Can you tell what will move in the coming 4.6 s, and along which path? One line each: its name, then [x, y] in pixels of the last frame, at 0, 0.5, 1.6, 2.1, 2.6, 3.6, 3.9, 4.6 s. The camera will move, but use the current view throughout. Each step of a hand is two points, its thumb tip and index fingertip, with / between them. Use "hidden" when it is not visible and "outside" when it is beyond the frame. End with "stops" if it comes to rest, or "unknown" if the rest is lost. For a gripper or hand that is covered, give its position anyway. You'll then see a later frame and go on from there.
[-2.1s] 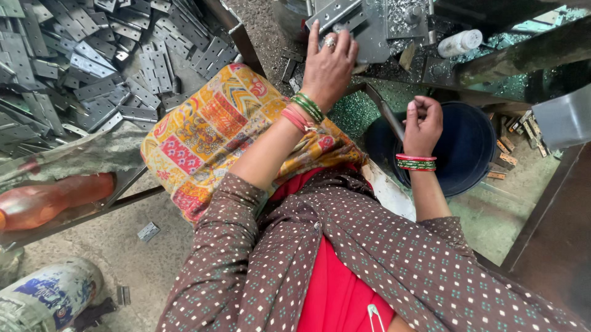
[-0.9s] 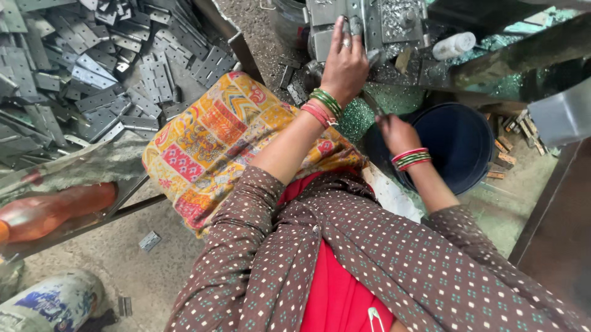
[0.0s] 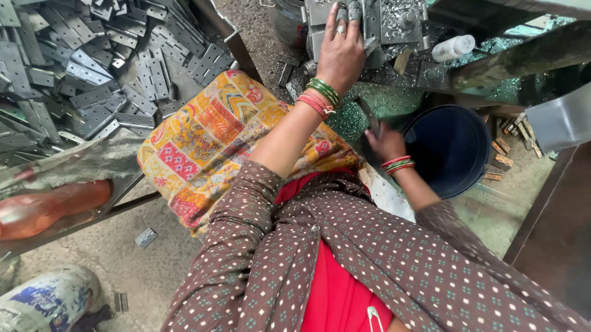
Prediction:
bent metal lever handle: [369, 116] [377, 107] [367, 109] [361, 102] [369, 98] [367, 100] stops
grey steel hinge: [155, 75] [155, 75] hidden hidden hidden [346, 25] [354, 35] [355, 26]
left hand: [357, 36]/[355, 12] [359, 42]/[355, 20] [356, 43]/[353, 33] unknown
right hand: [368, 130]/[382, 127] [372, 131]/[390, 128] [364, 129]/[378, 116] [361, 125]/[374, 125] [369, 119]/[382, 120] [367, 120]/[382, 118] [367, 121]/[382, 120] [365, 124]/[380, 123]

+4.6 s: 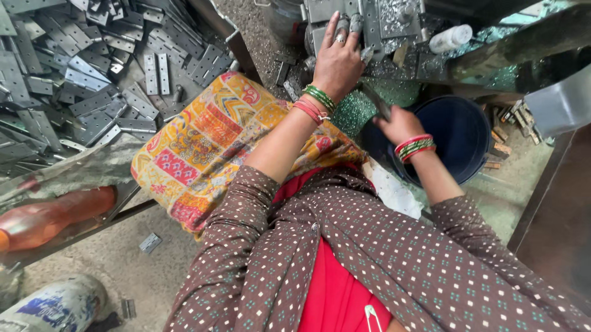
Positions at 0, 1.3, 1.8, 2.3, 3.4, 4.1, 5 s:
bent metal lever handle: [377, 101] [382, 99] [372, 110] [372, 104] [391, 109] [382, 107] [376, 100]
grey steel hinge: [362, 22] [362, 17] [364, 18] [363, 11] [370, 43] [337, 21] [363, 33]
left hand: [358, 55]/[352, 35] [356, 47]/[355, 40] [360, 47]/[356, 25] [355, 35]/[353, 22] [367, 79]/[368, 58] [338, 49]/[325, 22] [360, 61]/[349, 35]
right hand: [375, 121]/[391, 119] [379, 119]/[394, 116] [370, 124]/[382, 121] [367, 123]/[376, 121] [420, 93]/[423, 91] [412, 99]/[413, 99] [375, 116]/[391, 112]

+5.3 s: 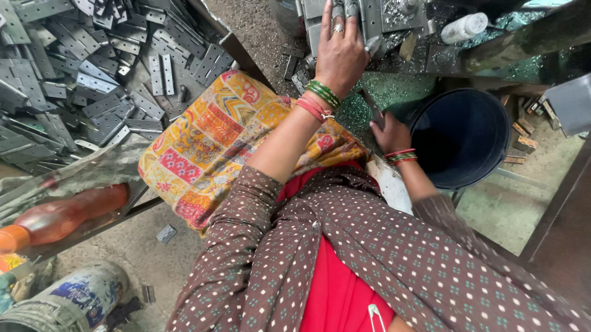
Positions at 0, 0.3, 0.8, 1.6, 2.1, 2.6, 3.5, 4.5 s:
bent metal lever handle: [373, 108] [369, 109] [376, 106] [374, 107] [374, 104] [373, 109] [368, 99] [376, 92]
left hand: [360, 44]/[348, 22] [356, 48]/[349, 25] [359, 37]/[353, 14] [353, 32]/[347, 15] [354, 33]/[350, 14] [358, 22]/[355, 21] [163, 80]/[156, 76] [162, 79]/[164, 82]
right hand: [371, 120]/[384, 119] [368, 123]/[381, 119] [370, 123]/[380, 121] [372, 124]/[385, 121] [368, 121]/[379, 118] [371, 121]/[383, 122] [368, 119]/[384, 117] [375, 111]/[394, 105]

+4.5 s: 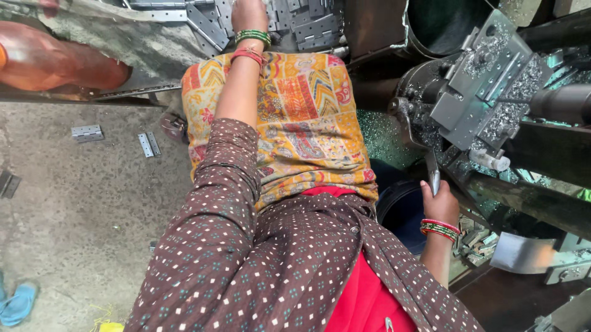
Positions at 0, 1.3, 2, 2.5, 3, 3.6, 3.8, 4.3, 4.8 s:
bent metal lever handle: [432, 166] [433, 164] [436, 162] [434, 165] [431, 164] [407, 162] [421, 159] [416, 164] [407, 158]
grey steel hinge: hidden hidden [419, 59] [486, 113] [497, 115] [504, 114] [502, 112] [501, 110] [509, 107]
left hand: outside/[254, 0] [286, 1]/[274, 2] [392, 69]/[397, 49] [442, 132]/[458, 104] [459, 123]/[469, 104] [464, 124]/[475, 107] [466, 117]/[474, 99] [463, 120]/[471, 102] [462, 122]/[471, 104]
right hand: [423, 179]/[436, 184] [424, 175]/[436, 181] [427, 176]/[438, 181] [424, 177]/[436, 183] [422, 178]/[434, 184] [400, 176]/[409, 180] [411, 177]/[419, 182] [408, 177]/[417, 181] [397, 170]/[403, 174]

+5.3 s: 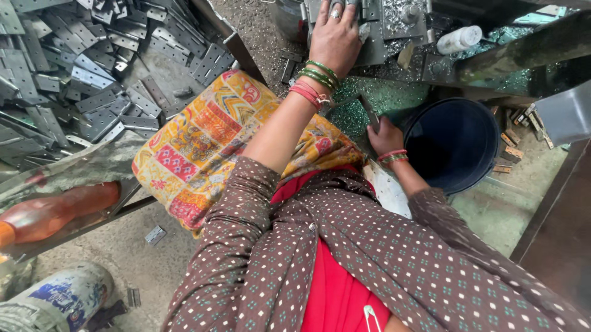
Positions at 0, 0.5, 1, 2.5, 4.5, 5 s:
bent metal lever handle: [368, 111] [374, 101] [376, 96] [388, 109] [374, 94] [371, 96]
grey steel hinge: [363, 11] [360, 11] [358, 9] [342, 19] hidden hidden
right hand: [370, 122]/[381, 120] [375, 124]/[389, 121] [377, 120]/[394, 116] [409, 102]/[415, 99] [388, 106]/[388, 109] [386, 110]/[389, 112]

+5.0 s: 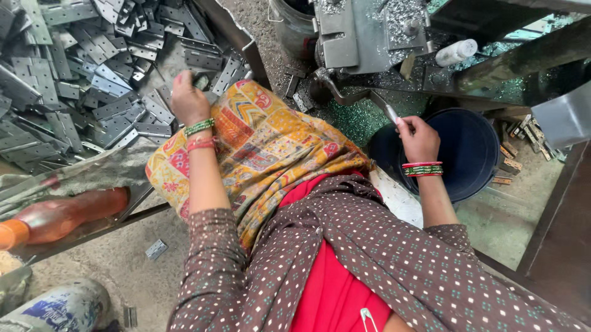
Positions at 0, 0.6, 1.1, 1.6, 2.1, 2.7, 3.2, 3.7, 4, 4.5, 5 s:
bent metal lever handle: [384, 106] [385, 105] [386, 114] [378, 120] [377, 122] [381, 117] [385, 114] [377, 126] [386, 113] [383, 107] [382, 109]
grey steel hinge: [192, 83] [351, 31] [375, 53] [376, 37] [371, 28] [370, 23] [370, 22] [372, 24] [374, 48] [368, 35] [353, 46]
left hand: [193, 85]/[192, 70] [360, 86]/[357, 53] [375, 78]/[368, 57] [370, 71]/[363, 51] [365, 52]/[360, 35] [364, 49]/[359, 35] [362, 51]/[360, 34] [367, 49]/[364, 41] [370, 80]/[371, 67] [370, 68]/[376, 54] [359, 77]/[350, 53]
right hand: [399, 119]/[402, 122] [396, 119]/[399, 121] [385, 125]/[401, 143] [373, 136]/[381, 137] [375, 134]/[389, 136] [378, 133]/[394, 134] [380, 135]/[398, 135] [375, 138]/[385, 138] [386, 123]/[399, 123] [381, 124]/[397, 124] [381, 125]/[398, 122]

